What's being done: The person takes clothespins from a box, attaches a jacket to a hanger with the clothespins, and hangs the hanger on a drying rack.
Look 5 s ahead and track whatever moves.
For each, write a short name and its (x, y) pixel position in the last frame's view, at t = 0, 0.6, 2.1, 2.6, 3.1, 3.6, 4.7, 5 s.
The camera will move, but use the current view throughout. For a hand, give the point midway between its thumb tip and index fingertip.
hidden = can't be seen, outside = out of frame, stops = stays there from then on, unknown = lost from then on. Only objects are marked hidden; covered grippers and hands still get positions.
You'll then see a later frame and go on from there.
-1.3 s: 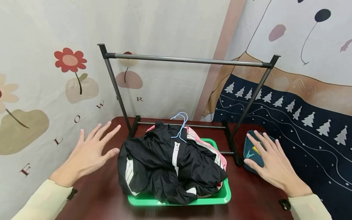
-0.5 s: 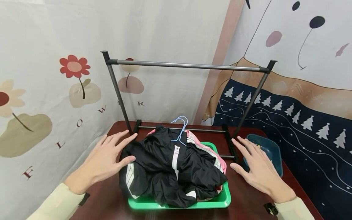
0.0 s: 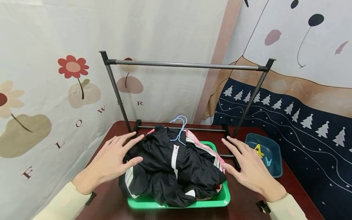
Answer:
black jacket with white zipper: (171, 166) (171, 166) (170, 166) (170, 166) (171, 166) (173, 163) (176, 157) (176, 156)
light blue wire hanger: (180, 133) (180, 133) (179, 131) (180, 126) (185, 120) (188, 113) (192, 103) (190, 100)
left hand: (138, 147) (141, 146) (135, 146) (133, 145) (134, 139) (134, 132) (140, 124) (139, 124)
right hand: (218, 152) (208, 154) (198, 159) (202, 159) (208, 153) (213, 142) (218, 132) (218, 128)

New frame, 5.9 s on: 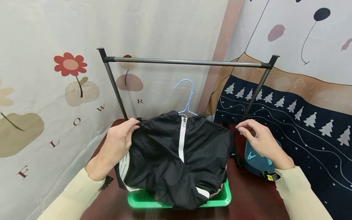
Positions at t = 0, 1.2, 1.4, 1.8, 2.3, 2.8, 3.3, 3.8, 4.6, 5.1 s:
light blue wire hanger: (189, 104) (189, 109) (188, 109) (188, 109) (186, 109) (186, 109) (186, 109) (186, 109) (187, 111) (188, 111)
turquoise clothespin: (251, 156) (251, 156) (251, 156) (251, 156) (251, 156) (251, 158) (252, 150) (252, 139) (243, 131) (229, 128)
left hand: (134, 127) (134, 131) (134, 131) (135, 131) (134, 130) (134, 131) (134, 132) stops
right hand: (234, 129) (248, 149) (247, 150) (248, 153) (250, 158) (251, 160) (253, 153) (252, 143) (242, 133) (228, 129)

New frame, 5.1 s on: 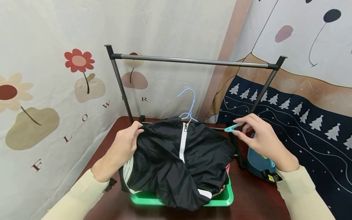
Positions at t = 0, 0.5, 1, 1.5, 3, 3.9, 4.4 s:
light blue wire hanger: (191, 111) (192, 110) (192, 111) (194, 107) (199, 103) (199, 112) (199, 113)
turquoise clothespin: (231, 128) (217, 125) (203, 121) (191, 117) (166, 119) (160, 125) (158, 126)
right hand: (231, 130) (214, 126) (200, 122) (186, 118) (161, 117) (154, 123) (149, 124)

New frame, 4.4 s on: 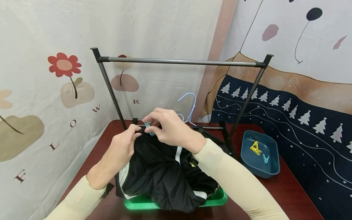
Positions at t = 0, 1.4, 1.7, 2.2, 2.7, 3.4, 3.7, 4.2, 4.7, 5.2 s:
light blue wire hanger: (191, 114) (191, 107) (191, 105) (187, 113) (185, 113) (181, 113) stops
turquoise clothespin: (149, 129) (145, 130) (145, 130) (144, 130) (142, 130) (138, 132) stops
left hand: (135, 134) (137, 137) (137, 137) (136, 137) (135, 138) (132, 140) stops
right hand: (139, 127) (150, 124) (164, 123) (190, 123) (216, 121) (236, 128) (240, 130) (247, 134) (249, 141) (248, 147)

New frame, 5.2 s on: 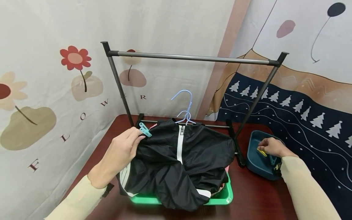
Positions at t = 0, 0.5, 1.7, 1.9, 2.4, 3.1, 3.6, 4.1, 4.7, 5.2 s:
yellow clothespin: (262, 152) (261, 153) (262, 153) (262, 152) (262, 149) (261, 146) (260, 141) (257, 137) (248, 135) (242, 133)
right hand: (255, 147) (258, 152) (258, 153) (258, 152) (259, 149) (257, 146) (256, 142) (252, 138) (244, 136) (236, 134)

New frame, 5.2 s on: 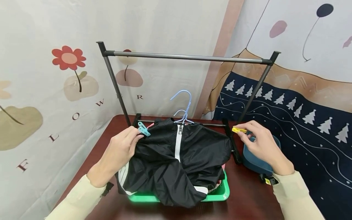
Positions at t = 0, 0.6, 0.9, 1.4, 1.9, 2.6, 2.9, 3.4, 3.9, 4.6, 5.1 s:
yellow clothespin: (238, 130) (233, 129) (229, 129) (226, 128) (221, 128) (219, 131) stops
right hand: (232, 132) (229, 131) (227, 130) (225, 126) (221, 127) (218, 128) (217, 128) (214, 130) (211, 129) (213, 130) (216, 133)

